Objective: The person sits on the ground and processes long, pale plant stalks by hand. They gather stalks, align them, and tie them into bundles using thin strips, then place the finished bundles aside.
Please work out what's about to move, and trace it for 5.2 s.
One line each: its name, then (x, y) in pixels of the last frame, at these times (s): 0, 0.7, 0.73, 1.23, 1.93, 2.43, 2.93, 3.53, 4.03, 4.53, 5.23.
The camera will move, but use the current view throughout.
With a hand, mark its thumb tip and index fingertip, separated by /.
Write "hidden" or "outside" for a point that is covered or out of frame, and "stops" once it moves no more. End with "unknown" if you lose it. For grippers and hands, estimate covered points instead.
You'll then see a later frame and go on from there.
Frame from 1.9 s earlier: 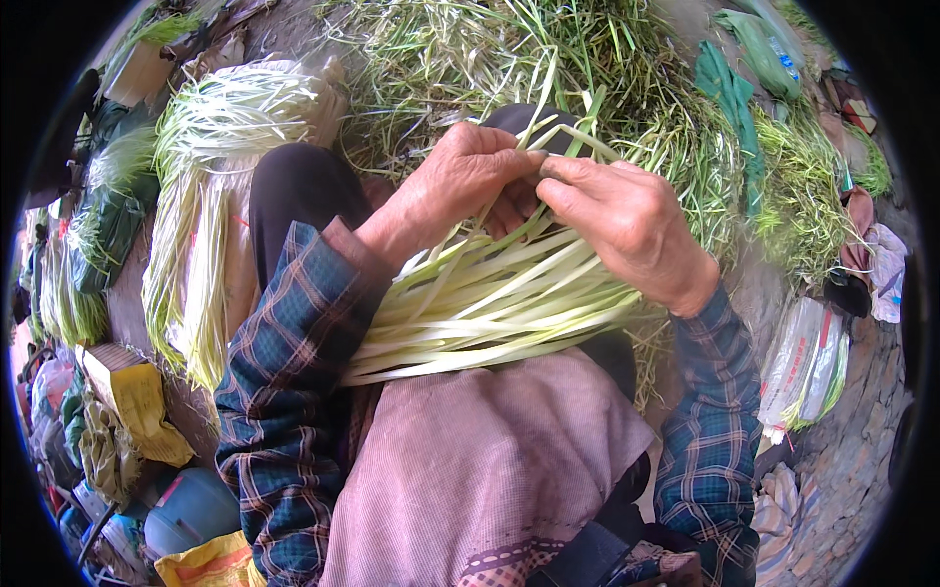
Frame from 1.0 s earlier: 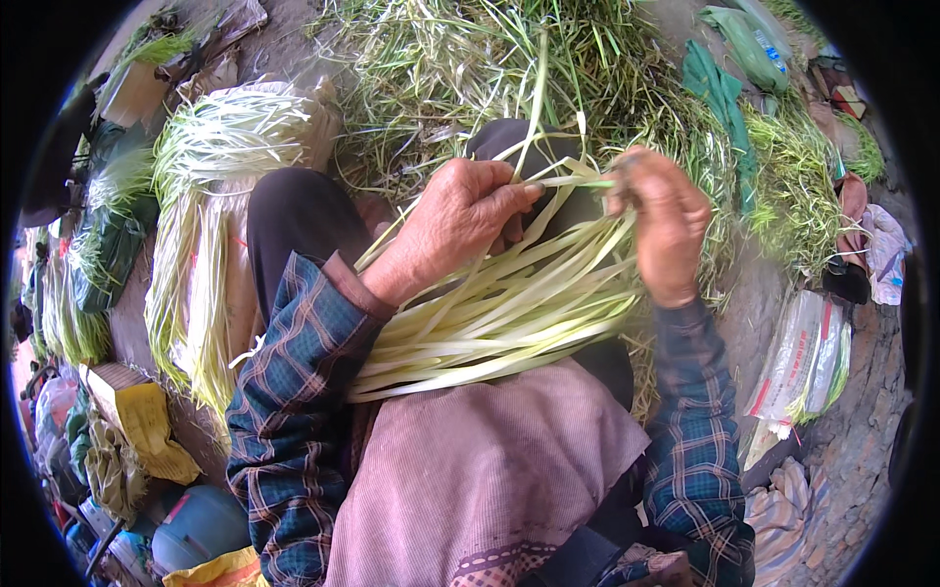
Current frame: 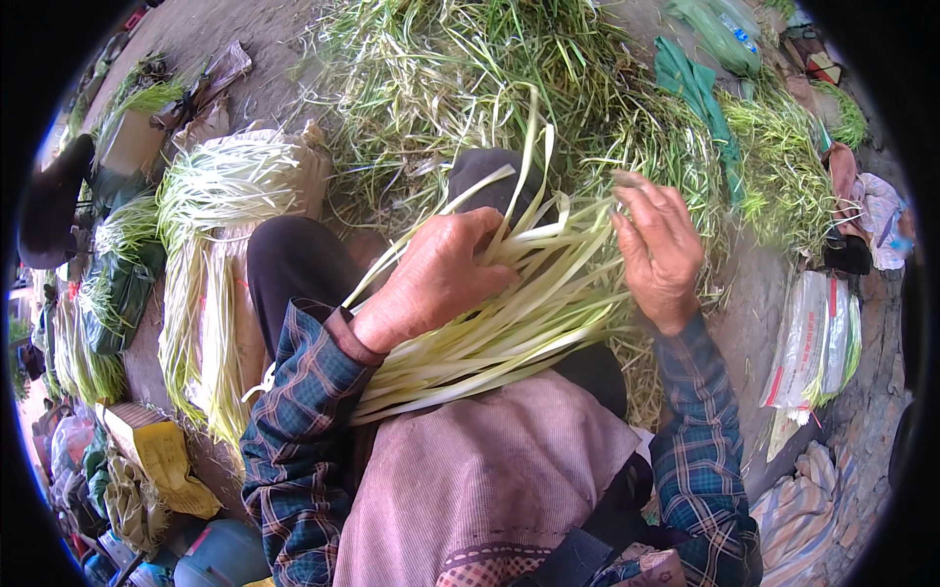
bunch of long pale yellow stalks: (492, 311) (426, 282) (428, 281) (436, 298) (422, 309) (426, 321) (421, 322) (406, 292) (410, 304) (446, 350) (495, 344)
left hand: (511, 272)/(494, 254) (506, 196)/(505, 201) (510, 195)/(511, 199) (545, 197)/(542, 208) (535, 188)/(534, 191) (528, 202)/(530, 205) (533, 212)/(534, 215) (474, 157)/(496, 164) (493, 173)/(506, 171) (424, 155)/(394, 167) (527, 286)/(505, 277)
right hand: (612, 219)/(614, 188) (552, 303)/(561, 283) (559, 288)/(568, 268) (697, 199)/(702, 181) (582, 208)/(574, 191) (619, 163)/(639, 108) (568, 176)/(566, 180) (621, 163)/(622, 135) (568, 145)/(567, 137) (636, 170)/(631, 144) (632, 184)/(636, 166)

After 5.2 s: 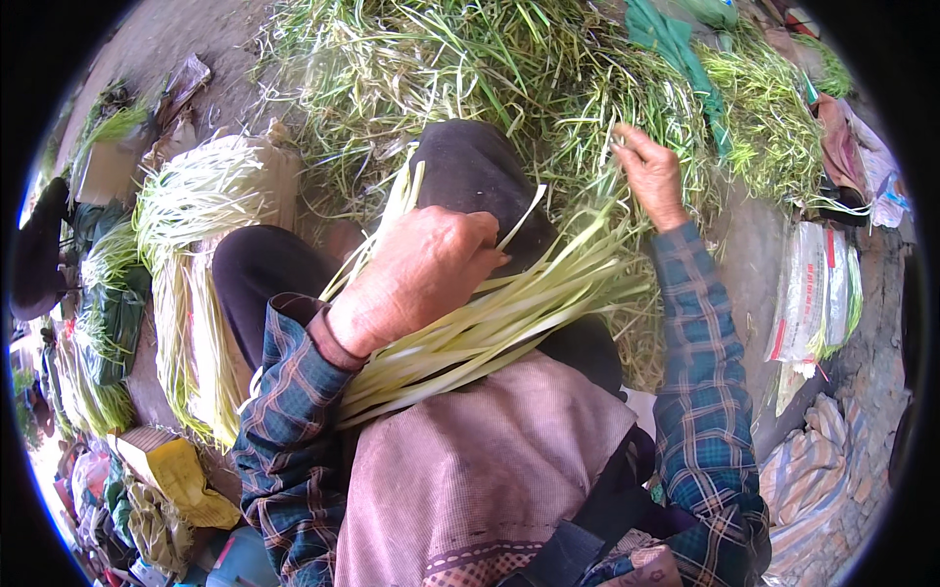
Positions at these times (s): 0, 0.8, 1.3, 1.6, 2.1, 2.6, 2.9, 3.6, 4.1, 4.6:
bunch of long pale yellow stalks: (477, 326) (491, 320) (415, 277) (434, 301) (420, 287) (419, 286) (408, 297) (413, 288) (407, 284) (414, 278)
left hand: (500, 264)/(475, 256) (509, 285)/(497, 269) (462, 212)/(460, 207) (497, 240)/(464, 223) (465, 213)/(446, 227) (468, 220)/(464, 211) (464, 240)/(463, 216) (458, 233)/(464, 213) (459, 212)/(461, 200) (478, 191)/(476, 188)
right hand: (609, 142)/(611, 123) (580, 152)/(589, 164) (656, 159)/(658, 127) (555, 145)/(522, 108) (645, 136)/(657, 89) (503, 246)/(488, 228) (519, 258)/(503, 240) (502, 260)/(492, 252) (656, 82)/(661, 47) (528, 166)/(516, 150)

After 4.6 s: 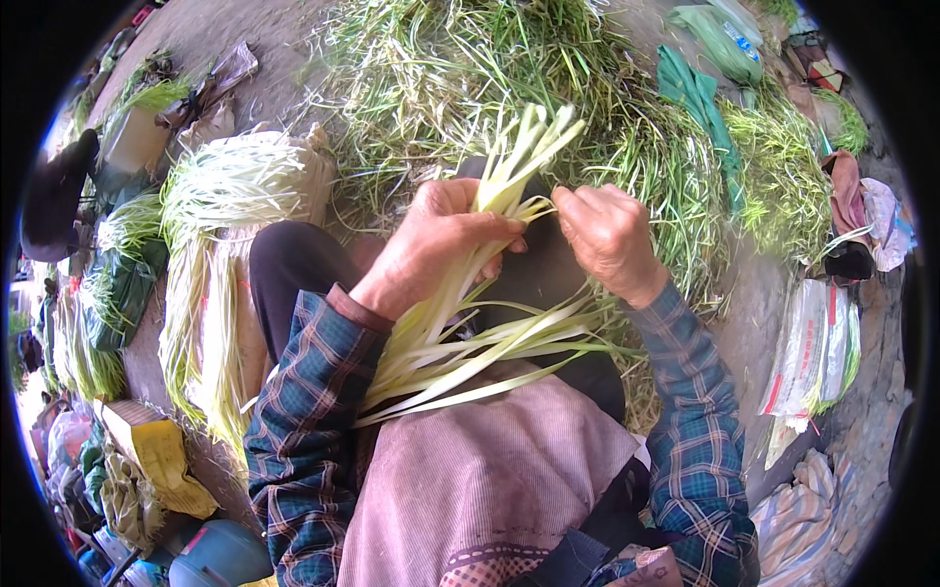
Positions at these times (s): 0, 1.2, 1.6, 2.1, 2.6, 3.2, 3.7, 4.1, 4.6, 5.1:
bunch of long pale yellow stalks: (444, 296) (445, 309) (433, 290) (408, 308) (419, 295) (431, 325) (436, 324) (435, 319) (435, 312) (437, 310)
left hand: (520, 223)/(518, 221) (539, 208)/(541, 225) (498, 179)/(519, 194) (452, 164)/(428, 186) (520, 360)/(524, 275) (494, 254)/(491, 267) (497, 264)/(493, 269) (497, 261)/(489, 267) (494, 255)/(495, 261) (490, 239)/(493, 260)
right hand: (561, 206)/(553, 191) (566, 191)/(580, 207) (610, 189)/(610, 162) (649, 241)/(652, 220) (611, 299)/(594, 254) (594, 237)/(594, 216) (538, 235)/(528, 224) (561, 238)/(561, 217) (546, 239)/(541, 221) (526, 250)/(518, 234)

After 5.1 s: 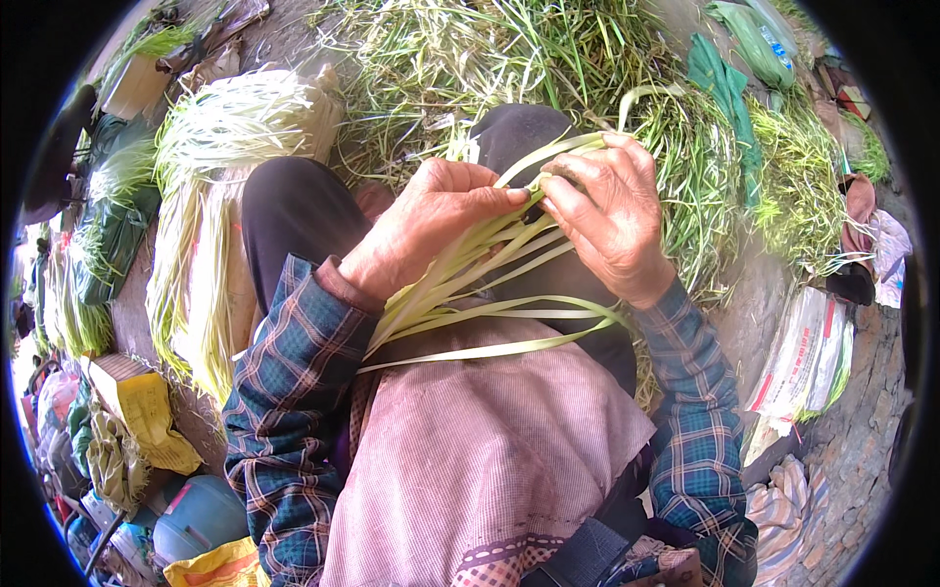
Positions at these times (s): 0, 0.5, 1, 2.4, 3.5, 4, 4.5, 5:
bunch of long pale yellow stalks: (455, 261) (469, 264) (482, 252) (451, 245) (452, 247) (468, 248) (449, 273) (457, 246)
left hand: (524, 189)/(522, 213) (520, 201)/(516, 214) (525, 266)/(516, 213) (604, 205)/(588, 196) (600, 186)/(595, 179) (584, 141)/(586, 123) (583, 179)/(585, 153) (543, 123)/(507, 89)
right hand: (559, 206)/(554, 187) (605, 183)/(598, 164) (692, 196)/(702, 181) (610, 224)/(599, 210) (603, 191)/(598, 168) (682, 184)/(695, 142) (619, 174)/(610, 161) (680, 255)/(696, 203)

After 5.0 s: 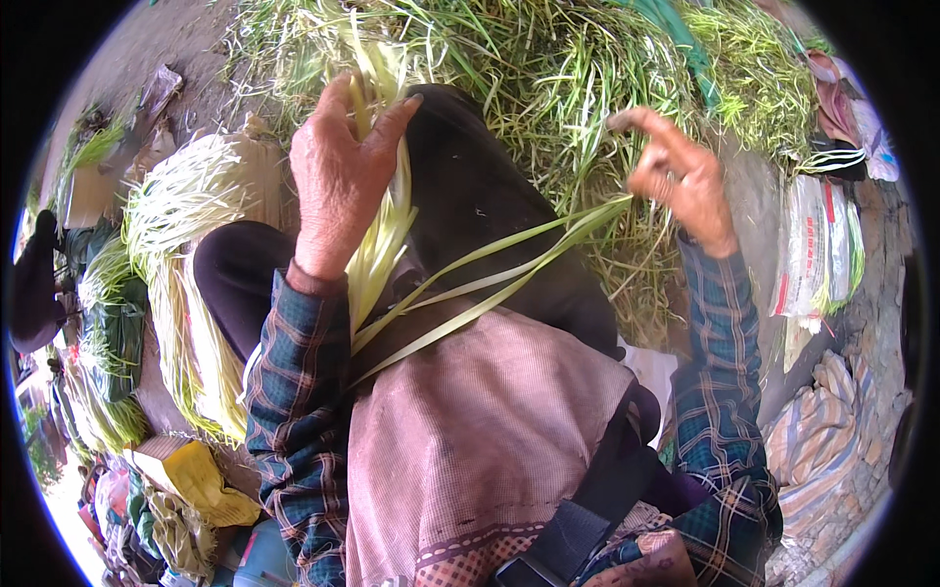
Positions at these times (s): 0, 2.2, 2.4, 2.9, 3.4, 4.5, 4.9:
bunch of long pale yellow stalks: (379, 249) (369, 242) (368, 249) (371, 234) (350, 241) (331, 313) (341, 291)
left hand: (416, 103)/(374, 85) (526, 269)/(504, 229) (527, 265)/(505, 227) (527, 265)/(506, 228) (514, 221)/(497, 212) (334, 396)/(258, 358) (318, 379)/(284, 370)
right hand: (620, 178)/(621, 118) (593, 210)/(582, 187) (594, 214)/(585, 203) (549, 111)/(535, 68) (501, 104)/(499, 95) (542, 170)/(524, 158) (551, 172)/(537, 178)

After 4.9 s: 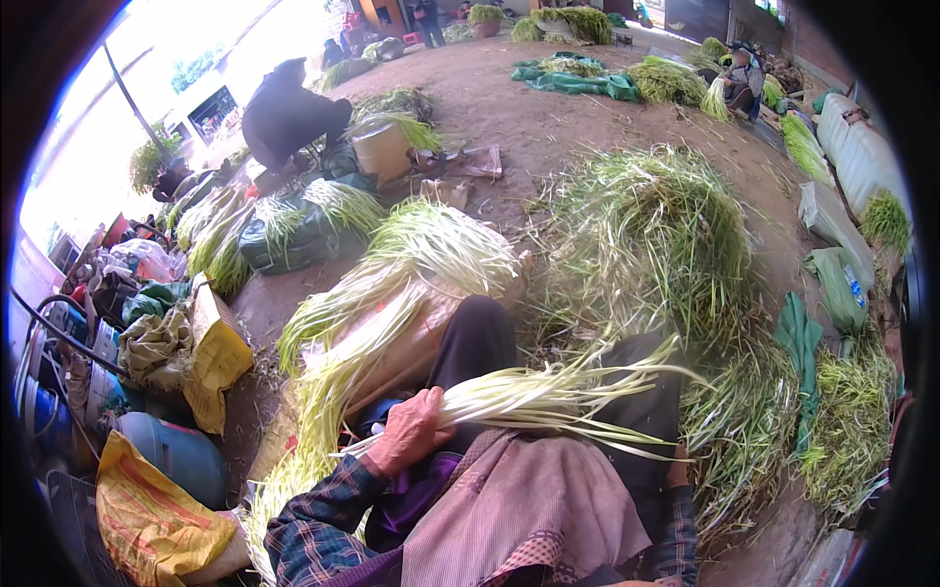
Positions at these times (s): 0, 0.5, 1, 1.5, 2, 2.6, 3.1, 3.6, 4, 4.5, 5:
bunch of long pale yellow stalks: (521, 399) (519, 292) (564, 368) (551, 330) (611, 336) (566, 297) (577, 325) (558, 323) (572, 332) (565, 328) (590, 333)
single pale stalk: hidden hidden hidden hidden hidden hidden (631, 310) (608, 310) (624, 327) (723, 286) hidden
left hand: (449, 426)/(441, 399) (434, 298)/(429, 278) (541, 355)/(546, 342) (591, 378)/(607, 368) (582, 384)/(578, 353) (587, 298)/(589, 277) (596, 342)/(602, 340) (576, 339)/(590, 331) (590, 350)/(605, 335) (583, 337)/(593, 335) (605, 354)/(613, 337)
right hand: (662, 444)/(651, 444) (664, 453)/(665, 448) (628, 368)/(660, 308) (574, 400)/(577, 370) (604, 371)/(600, 348) (557, 367)/(572, 327) (618, 335)/(613, 317) (633, 338)/(639, 305) (617, 316)/(609, 304) (718, 307)/(709, 297) (591, 355)/(619, 294)

